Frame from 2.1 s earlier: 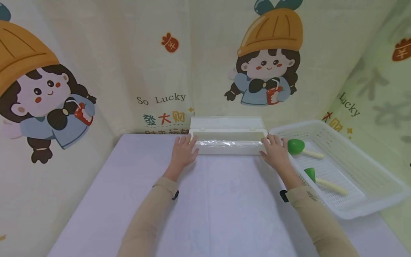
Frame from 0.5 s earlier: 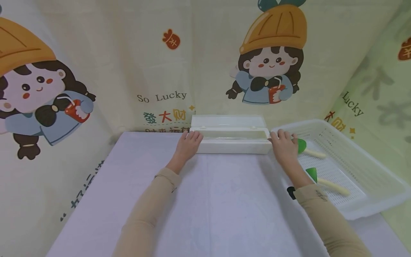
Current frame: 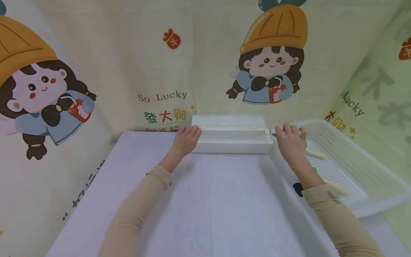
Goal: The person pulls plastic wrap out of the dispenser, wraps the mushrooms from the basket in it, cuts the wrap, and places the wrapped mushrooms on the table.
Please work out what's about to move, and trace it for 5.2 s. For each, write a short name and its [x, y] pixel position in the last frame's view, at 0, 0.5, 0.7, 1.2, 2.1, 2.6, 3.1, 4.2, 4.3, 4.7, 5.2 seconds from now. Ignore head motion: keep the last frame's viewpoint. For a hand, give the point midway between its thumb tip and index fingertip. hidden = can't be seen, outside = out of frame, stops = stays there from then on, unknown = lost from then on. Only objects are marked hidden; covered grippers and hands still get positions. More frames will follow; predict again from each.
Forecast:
right hand: [277, 135] [282, 132] [285, 131] [286, 131] [290, 133] [292, 133] [294, 133] [300, 132] [300, 132] [303, 132] [307, 133]

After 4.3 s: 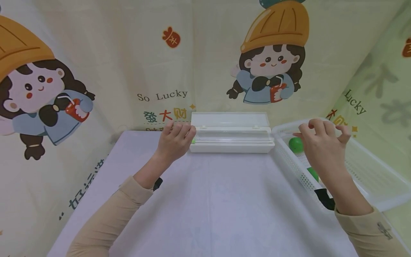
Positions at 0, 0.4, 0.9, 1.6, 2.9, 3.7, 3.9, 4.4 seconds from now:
clear plastic wrap sheet: [239, 136] [239, 137] [239, 139] [240, 140] [244, 156] [239, 176] stops
left hand: [190, 128] [189, 129] [189, 130] [187, 132] [198, 168] [197, 205] [198, 208] [201, 212]
right hand: [303, 132] [306, 132] [310, 133] [319, 134] [314, 165] [291, 203] [286, 207] [288, 210]

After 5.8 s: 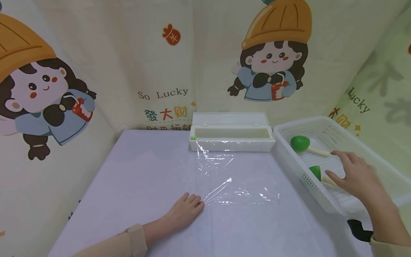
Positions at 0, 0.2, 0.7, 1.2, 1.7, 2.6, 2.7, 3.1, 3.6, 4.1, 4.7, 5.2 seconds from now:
green-capped toy mushroom: [324, 178] [324, 178] [318, 174] [318, 174] [332, 165] [265, 168] [255, 171] [236, 178] stops
right hand: [332, 165] [326, 172] [317, 175] [320, 175] [328, 164] [264, 168] [252, 172] [230, 179] [225, 180] [224, 179] [263, 197] [268, 198]

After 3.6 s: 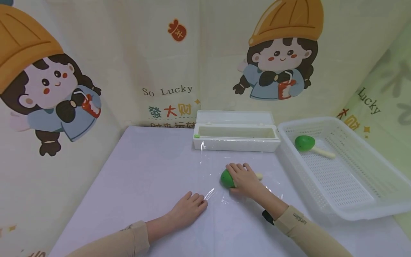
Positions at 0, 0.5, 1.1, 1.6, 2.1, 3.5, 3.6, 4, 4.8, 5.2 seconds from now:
green-capped toy mushroom: [236, 178] [236, 178] [238, 177] [238, 177] [238, 177] [237, 170] stops
clear plastic wrap sheet: [239, 171] [238, 171] [238, 173] [238, 172] [238, 167] [237, 157] stops
left hand: [202, 208] [202, 207] [202, 206] [201, 201] [203, 188] [213, 160] [213, 161] [214, 159] [229, 171] [229, 169]
right hand: [228, 179] [228, 179] [268, 198] [272, 200] [275, 188] [259, 164] [259, 165] [258, 166] [259, 165] [248, 165]

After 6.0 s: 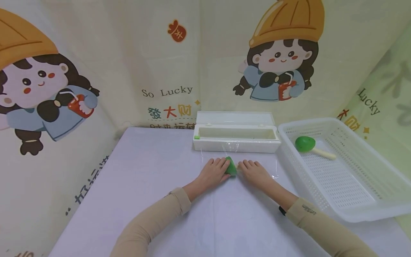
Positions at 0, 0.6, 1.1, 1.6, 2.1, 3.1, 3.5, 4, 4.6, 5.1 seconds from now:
green-capped toy mushroom: [235, 168] [237, 164] [237, 159] [237, 156] [237, 155] [238, 157] [239, 159] [240, 162] stops
clear plastic wrap sheet: [239, 156] [239, 153] [238, 150] [238, 148] [238, 148] [238, 148] [238, 150] [239, 152] stops
left hand: [230, 169] [229, 166] [229, 160] [228, 158] [228, 158] [230, 159] [230, 161] [230, 164] stops
right hand: [244, 169] [246, 167] [247, 163] [247, 158] [248, 159] [250, 160] [252, 162] [254, 165] [255, 166] [256, 168]

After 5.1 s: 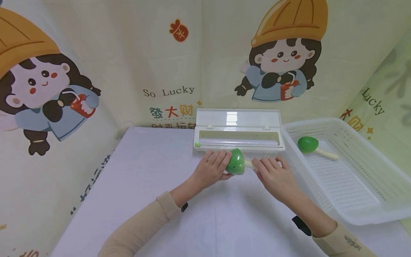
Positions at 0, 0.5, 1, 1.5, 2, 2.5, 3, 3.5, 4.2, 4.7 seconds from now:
green-capped toy mushroom: [242, 163] [243, 165] [243, 167] [244, 169] [246, 170] [247, 172] [247, 173] [243, 171] stops
left hand: [232, 166] [232, 167] [233, 169] [234, 173] [235, 174] unknown
right hand: [257, 167] [258, 169] [259, 170] [260, 173] [262, 174] [264, 176] [264, 176] [257, 175] [248, 178] [248, 173]

